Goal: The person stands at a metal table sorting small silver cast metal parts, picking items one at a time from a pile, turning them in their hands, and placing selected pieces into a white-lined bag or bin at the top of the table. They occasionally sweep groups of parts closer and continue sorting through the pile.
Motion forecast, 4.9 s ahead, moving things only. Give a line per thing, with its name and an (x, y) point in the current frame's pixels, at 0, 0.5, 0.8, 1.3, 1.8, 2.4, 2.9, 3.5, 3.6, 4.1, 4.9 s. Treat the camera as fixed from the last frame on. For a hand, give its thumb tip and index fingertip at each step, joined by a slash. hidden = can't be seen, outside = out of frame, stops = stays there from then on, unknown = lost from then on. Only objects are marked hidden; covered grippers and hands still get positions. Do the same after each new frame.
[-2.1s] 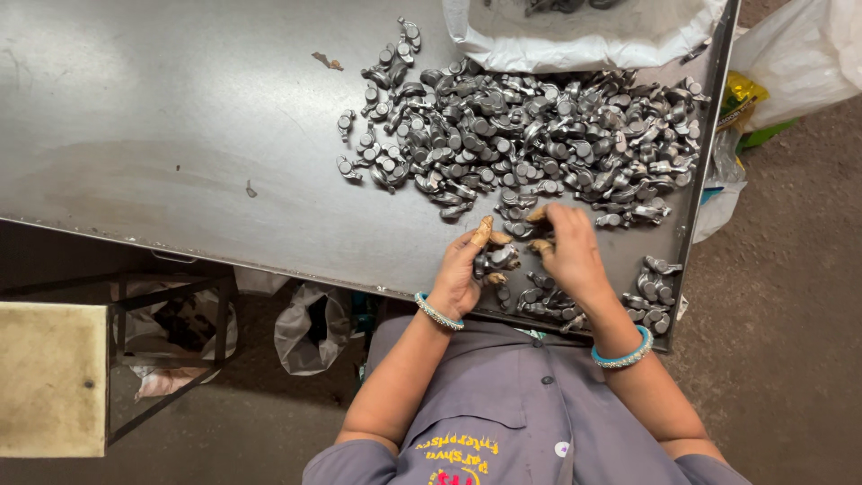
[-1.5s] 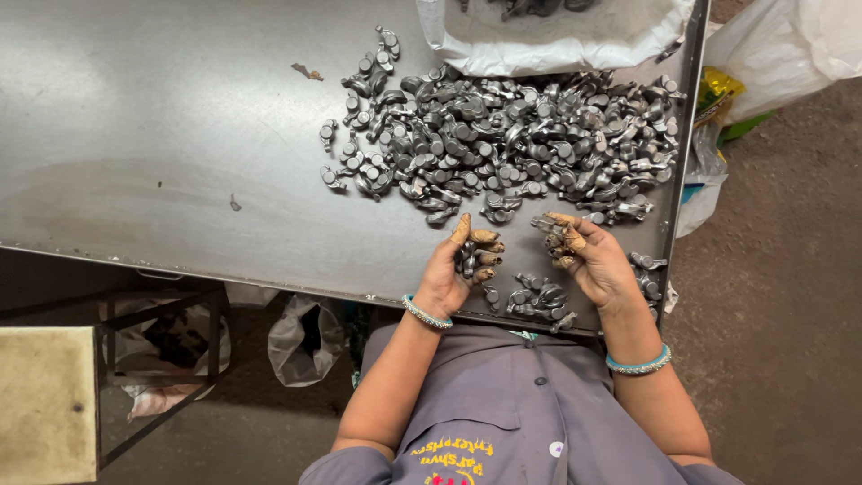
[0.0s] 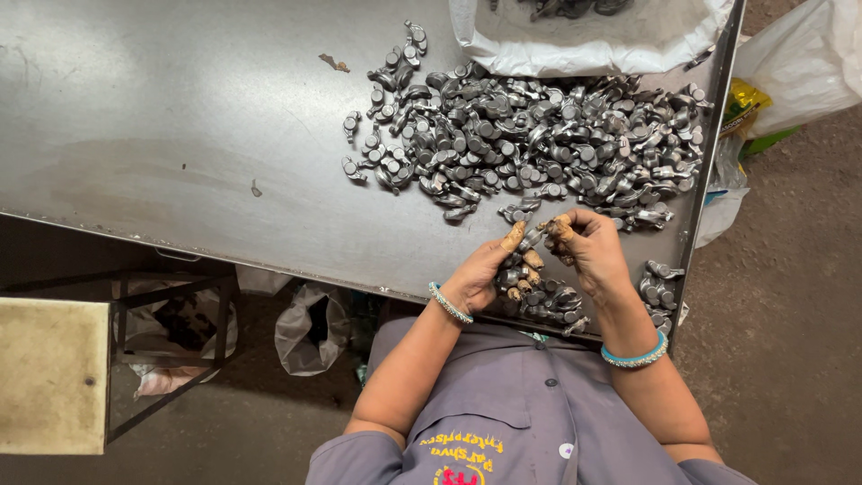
handful of silver cast parts: (513, 272) (492, 253) (491, 260) (508, 265) (478, 245) (486, 247) (533, 125) hidden hidden hidden hidden
silver cast metal part: (515, 213) (523, 212) (546, 210) (569, 229) hidden hidden hidden hidden hidden hidden hidden
silver cast metal part: hidden hidden hidden (550, 215) (528, 225) (563, 242) hidden hidden hidden hidden hidden
silver cast metal part: hidden hidden hidden hidden hidden (555, 216) (553, 216) (566, 232) (572, 232) (516, 250) hidden
left hand: (517, 231)/(534, 257) (497, 227)/(506, 217) (503, 241)/(508, 223) (518, 236)/(529, 227) (463, 213)/(490, 218) (474, 209)/(503, 222) (509, 68)/(551, 80) (532, 191)/(530, 169) (526, 212)/(526, 193) (490, 225)/(514, 236) (458, 230)/(446, 210)
right hand: (554, 222)/(554, 230) (541, 215)/(526, 192) (551, 219)/(557, 205) (585, 234)/(578, 222) (522, 241)/(538, 209) (584, 241)/(565, 235) (551, 244)/(552, 219) (583, 233)/(575, 217) (584, 235)/(575, 220) (537, 245)/(529, 232) (496, 242)/(491, 221)

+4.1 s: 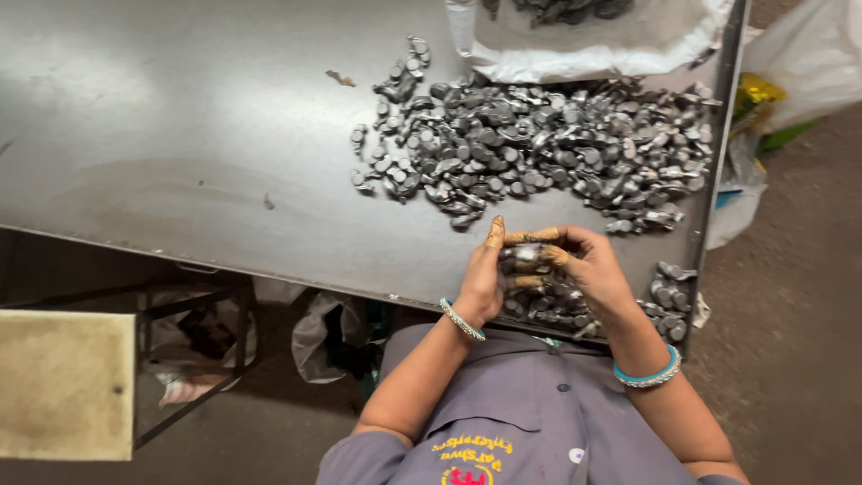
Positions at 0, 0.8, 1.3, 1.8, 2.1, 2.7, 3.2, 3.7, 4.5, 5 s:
handful of silver cast parts: hidden (448, 236) (509, 245) (492, 250) (506, 253) (504, 252) (511, 248) (530, 265) (495, 253) (447, 219)
silver cast metal part: hidden hidden (564, 243) (582, 247) (584, 263) hidden hidden hidden hidden hidden
silver cast metal part: hidden hidden (558, 229) (558, 229) (558, 229) (548, 233) (604, 249) (546, 254) hidden hidden
left hand: (498, 230)/(523, 240) (467, 235)/(454, 217) (530, 244)/(526, 220) (516, 240)/(515, 230) (523, 244)/(532, 237) (521, 235)/(530, 229) (530, 242)/(534, 220) (531, 227)/(548, 242) (499, 220)/(513, 225) (470, 175)/(480, 176)
right hand: (546, 249)/(538, 236) (505, 247)/(499, 226) (573, 260)/(580, 229) (576, 259)/(579, 228) (603, 272)/(598, 246) (561, 247)/(566, 225) (613, 254)/(596, 240) (571, 244)/(561, 232) (551, 288)/(554, 271) (490, 222)/(492, 221)

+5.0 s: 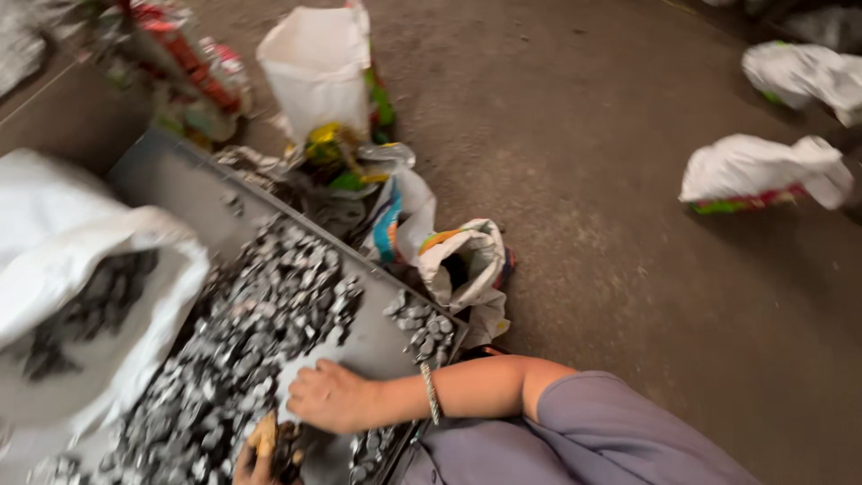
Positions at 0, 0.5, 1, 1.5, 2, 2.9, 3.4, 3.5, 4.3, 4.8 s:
handful of silver cast parts: (287, 451) (303, 430) (318, 409) hidden hidden hidden (365, 412) (367, 412) (329, 431) (302, 446)
left hand: (255, 409)/(264, 395) (274, 363)/(281, 355) (288, 357)/(293, 350) (282, 369)/(285, 361) (282, 369)/(285, 361) (274, 392)/(275, 381) (347, 388)/(348, 379) (346, 383)/(350, 377) (303, 411)/(306, 395) (301, 427)/(286, 424)
right hand: (308, 412)/(308, 409) (342, 435)/(315, 434) (342, 402)/(312, 392) (335, 394)/(312, 383) (331, 392)/(306, 381) (317, 412)/(299, 382) (362, 354)/(345, 343) (364, 349)/(348, 336) (313, 377)/(281, 366) (339, 370)/(322, 350)

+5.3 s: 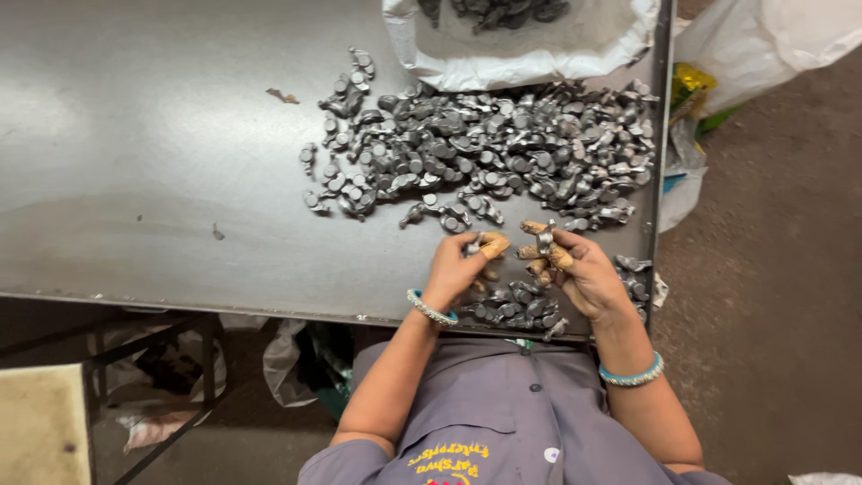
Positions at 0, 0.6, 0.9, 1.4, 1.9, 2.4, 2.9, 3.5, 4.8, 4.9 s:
handful of silver cast parts: (475, 259) (432, 255) (462, 268) (485, 37) hidden hidden hidden hidden hidden hidden
silver cast metal part: hidden (499, 212) (500, 241) hidden hidden hidden hidden hidden hidden hidden
silver cast metal part: hidden hidden hidden hidden (506, 224) (509, 245) (502, 252) hidden hidden hidden
silver cast metal part: hidden hidden hidden hidden hidden hidden hidden (456, 222) (567, 250) (563, 251)
left hand: (499, 247)/(503, 239) (430, 221)/(451, 224) (467, 239)/(479, 238) (455, 1)/outside (485, 219)/(483, 200) (488, 240)/(490, 240) (492, 252)/(491, 248) (450, 261)/(436, 239) (501, 247)/(492, 223) (496, 244)/(496, 228)
right hand: (552, 250)/(535, 232) (501, 222)/(509, 200) (513, 242)/(503, 231) (478, 225)/(482, 192) (508, 234)/(520, 213) (526, 240)/(522, 231) (516, 253)/(513, 242) (476, 228)/(448, 203) (582, 253)/(558, 235) (577, 253)/(556, 237)

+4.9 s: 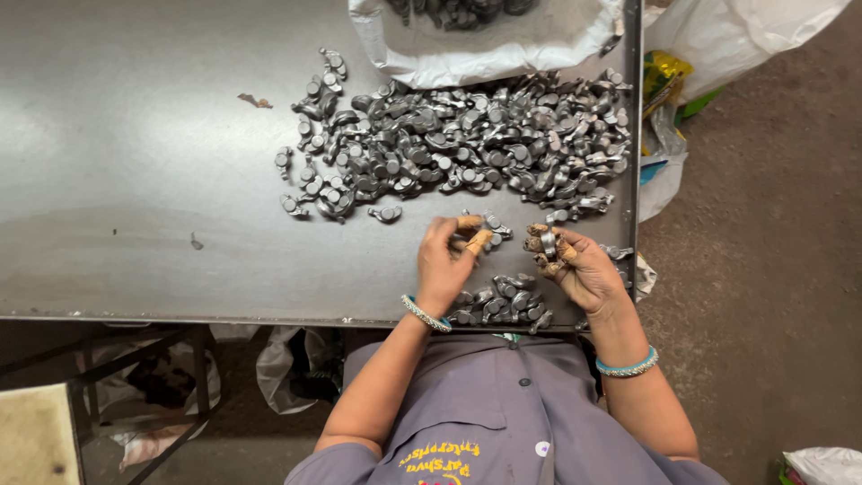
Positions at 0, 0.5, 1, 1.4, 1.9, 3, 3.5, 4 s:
handful of silver cast parts: (462, 244) (456, 254) (458, 254) (456, 255) (450, 255) (475, 275) (447, 276) (443, 288)
silver cast metal part: hidden (494, 240) (525, 235) (531, 231) hidden hidden hidden hidden
silver cast metal part: hidden (476, 223) (476, 223) (476, 223) (476, 223) (476, 223) (486, 218) (521, 222)
left hand: (481, 239)/(480, 224) (453, 238)/(463, 233) (457, 239)/(467, 230) (456, 236)/(467, 233) (451, 231)/(463, 226) (475, 237)/(492, 241) (472, 273)/(465, 274) (450, 280)/(453, 271)
right hand: (561, 244)/(540, 230) (498, 224)/(496, 208) (531, 249)/(539, 222) (544, 240)/(539, 227) (500, 250)/(496, 227) (517, 256)/(521, 239) (492, 246)/(504, 223) (533, 220)/(525, 211)

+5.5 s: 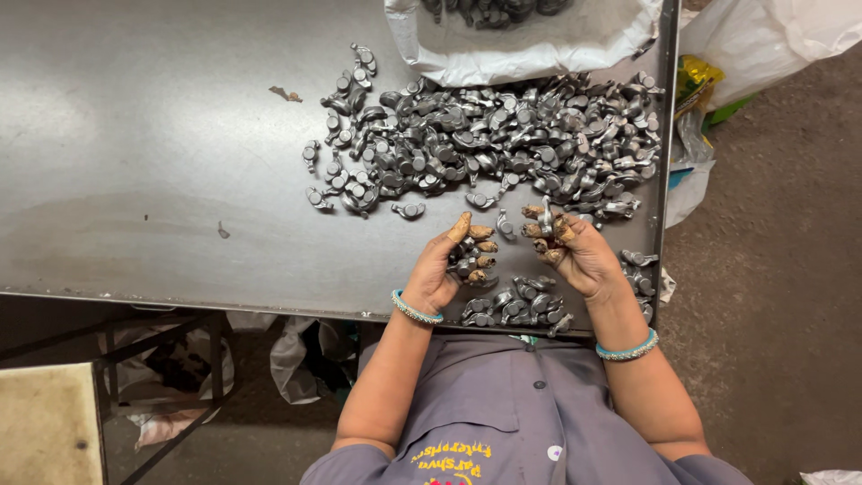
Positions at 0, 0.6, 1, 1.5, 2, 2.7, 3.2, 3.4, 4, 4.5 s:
handful of silver cast parts: hidden hidden hidden hidden hidden (475, 223) (478, 251) (455, 247) (471, 256) (479, 261)
silver cast metal part: (505, 226) (506, 224) (532, 221) hidden hidden hidden hidden hidden hidden hidden
silver cast metal part: hidden hidden hidden hidden (488, 211) (557, 242) hidden hidden hidden hidden
silver cast metal part: hidden hidden hidden hidden hidden hidden (521, 211) (530, 215) (553, 232) (536, 244)
left hand: (460, 221)/(483, 232) (452, 220)/(478, 226) (458, 215)/(481, 219) (499, 50)/outside (374, 229)/(345, 184) (493, 231)/(484, 203) (474, 219)/(494, 233) (450, 214)/(470, 228) (471, 220)/(489, 235) (484, 229)/(499, 238)
right hand: (557, 221)/(535, 212) (508, 240)/(517, 214) (545, 227)/(537, 214) (554, 90)/(581, 65) (482, 224)/(490, 201) (568, 252)/(583, 227) (525, 226)/(522, 198) (534, 229)/(541, 207) (570, 236)/(553, 223) (541, 252)/(554, 227)

